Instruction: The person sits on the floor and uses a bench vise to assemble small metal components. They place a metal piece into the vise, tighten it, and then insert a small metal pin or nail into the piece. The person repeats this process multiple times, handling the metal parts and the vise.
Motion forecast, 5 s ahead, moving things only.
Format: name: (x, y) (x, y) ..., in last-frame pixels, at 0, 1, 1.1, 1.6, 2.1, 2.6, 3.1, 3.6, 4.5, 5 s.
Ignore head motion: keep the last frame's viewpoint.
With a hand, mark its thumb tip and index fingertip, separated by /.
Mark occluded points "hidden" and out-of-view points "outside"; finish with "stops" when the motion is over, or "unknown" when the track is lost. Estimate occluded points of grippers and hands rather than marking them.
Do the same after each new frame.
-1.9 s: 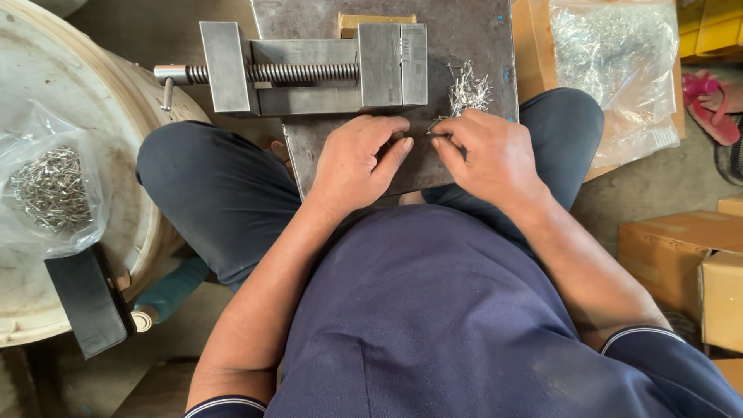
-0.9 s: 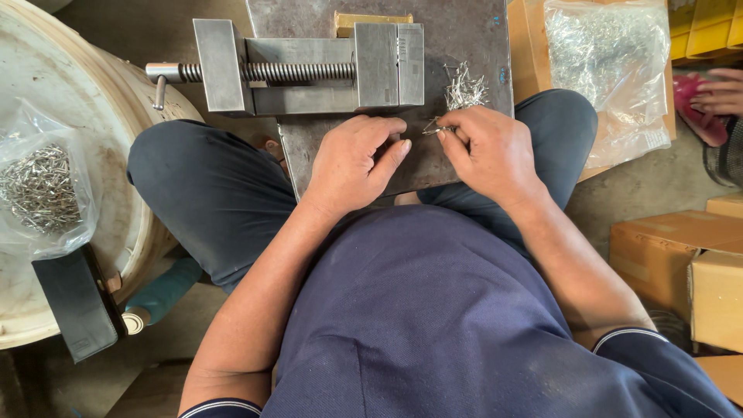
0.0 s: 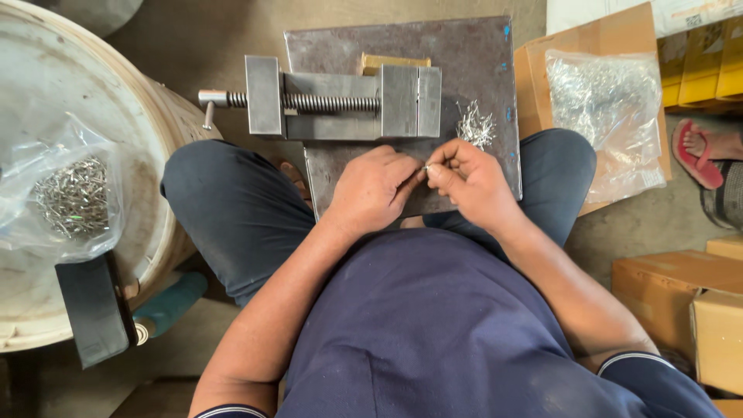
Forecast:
small metal pin: (427, 168) (422, 100) hidden hidden hidden hidden hidden hidden hidden hidden
small metal pin: hidden hidden hidden (440, 162) (435, 157) (425, 160) (436, 154) (423, 104) (425, 94) (425, 92)
left hand: (422, 178)/(412, 176) (423, 178)/(418, 159) (420, 174)/(416, 158) (417, 172)/(415, 154) (427, 180)/(422, 157) (422, 173)/(408, 174) (423, 178)/(416, 164) stops
right hand: (432, 169)/(431, 166) (438, 99)/(438, 90) (451, 106)/(452, 98) (443, 166)/(445, 160) (443, 158)/(441, 159) (438, 159)/(435, 163) (440, 156)/(443, 150) (432, 103)/(437, 99) (431, 94)/(436, 90) (432, 92)/(437, 89)

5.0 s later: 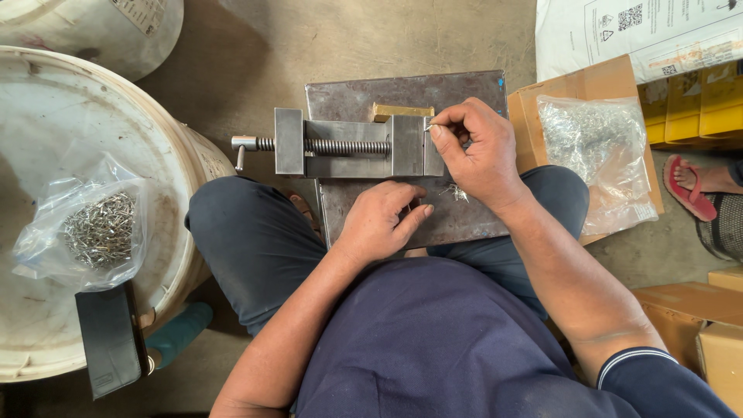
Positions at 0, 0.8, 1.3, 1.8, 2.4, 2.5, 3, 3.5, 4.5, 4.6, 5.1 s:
small metal pin: hidden hidden hidden (446, 186) (439, 182) (436, 183) (430, 197) stops
right hand: (435, 128)/(440, 125) (459, 148)/(459, 141) (467, 198)/(469, 191) (451, 186)/(455, 180) (443, 187)/(447, 184) (440, 188)/(445, 185) (436, 197)/(435, 194) (440, 197)/(434, 194) (435, 200)/(433, 193) (434, 201)/(434, 196) (436, 202)/(439, 198)

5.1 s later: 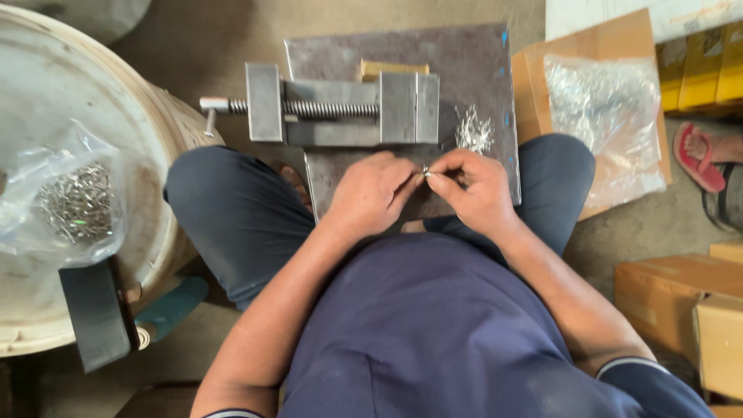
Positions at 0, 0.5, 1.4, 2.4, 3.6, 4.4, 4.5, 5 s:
small metal pin: (427, 173) (422, 97) hidden hidden hidden hidden hidden hidden
right hand: (433, 175)/(436, 171) (430, 97)/(436, 94) (431, 176)/(430, 162) (435, 165)/(441, 162) (450, 120)/(451, 109) (422, 184)/(427, 169) stops

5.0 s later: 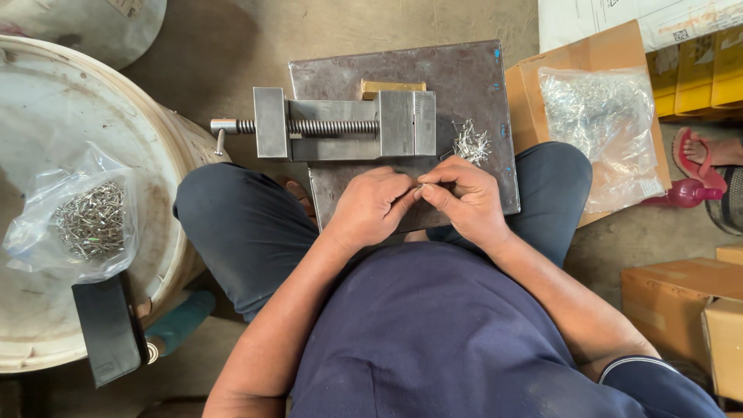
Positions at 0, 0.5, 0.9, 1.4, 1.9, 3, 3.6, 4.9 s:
small metal pin: (419, 186) (427, 125) (414, 119) hidden hidden hidden hidden hidden
small metal pin: hidden hidden hidden hidden (433, 183) (428, 189) (424, 125) hidden
left hand: (421, 193)/(408, 195) (422, 197)/(418, 182) (421, 193)/(416, 181) (415, 187)/(414, 176) (416, 186)/(414, 174) (424, 195)/(417, 191) (424, 196)/(418, 181) (412, 185)/(411, 174)
right hand: (425, 190)/(423, 181) (439, 125)/(442, 120) (425, 118)/(423, 110) (459, 189)/(459, 180) (441, 191)/(441, 185) (437, 185)/(435, 187) (435, 128)/(439, 126) (441, 199)/(442, 193)

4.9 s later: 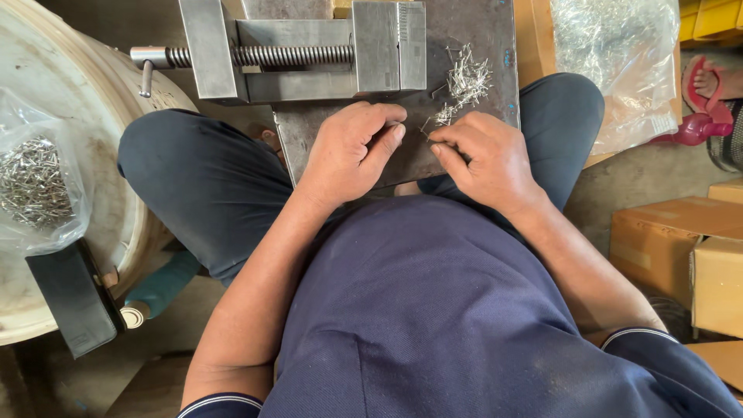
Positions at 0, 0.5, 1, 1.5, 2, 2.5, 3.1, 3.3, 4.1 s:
small metal pin: (426, 137) (428, 128) (419, 135) (411, 50) (404, 49) hidden hidden hidden hidden
small metal pin: hidden hidden hidden hidden hidden (431, 131) (415, 132) (417, 133) (409, 57)
left hand: (400, 131)/(399, 117) (408, 135)/(407, 117) (411, 147)/(403, 143) (413, 148)/(406, 126) (412, 146)/(408, 126) (403, 137)/(403, 120) (412, 144)/(403, 136) (412, 148)/(400, 146) (412, 151)/(407, 131)
right hand: (436, 147)/(436, 140) (435, 139)/(439, 135) (423, 138)/(425, 132) (423, 52)/(430, 46) (416, 46)/(419, 37) (438, 136)/(439, 127) (432, 123)/(429, 128) (426, 133)/(426, 130) (417, 57)/(422, 51)

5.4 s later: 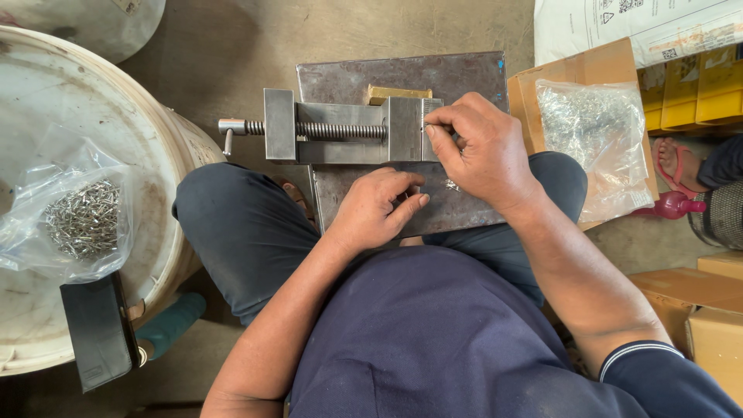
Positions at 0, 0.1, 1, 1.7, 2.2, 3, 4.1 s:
small metal pin: hidden hidden (453, 181) (451, 187) (422, 194) (437, 166) (428, 135)
right hand: (428, 126)/(431, 120) (431, 126)/(434, 118) (456, 185)/(460, 173) (454, 186)/(456, 182) (430, 202)/(427, 187) (445, 167)/(453, 165) (436, 138)/(439, 133)

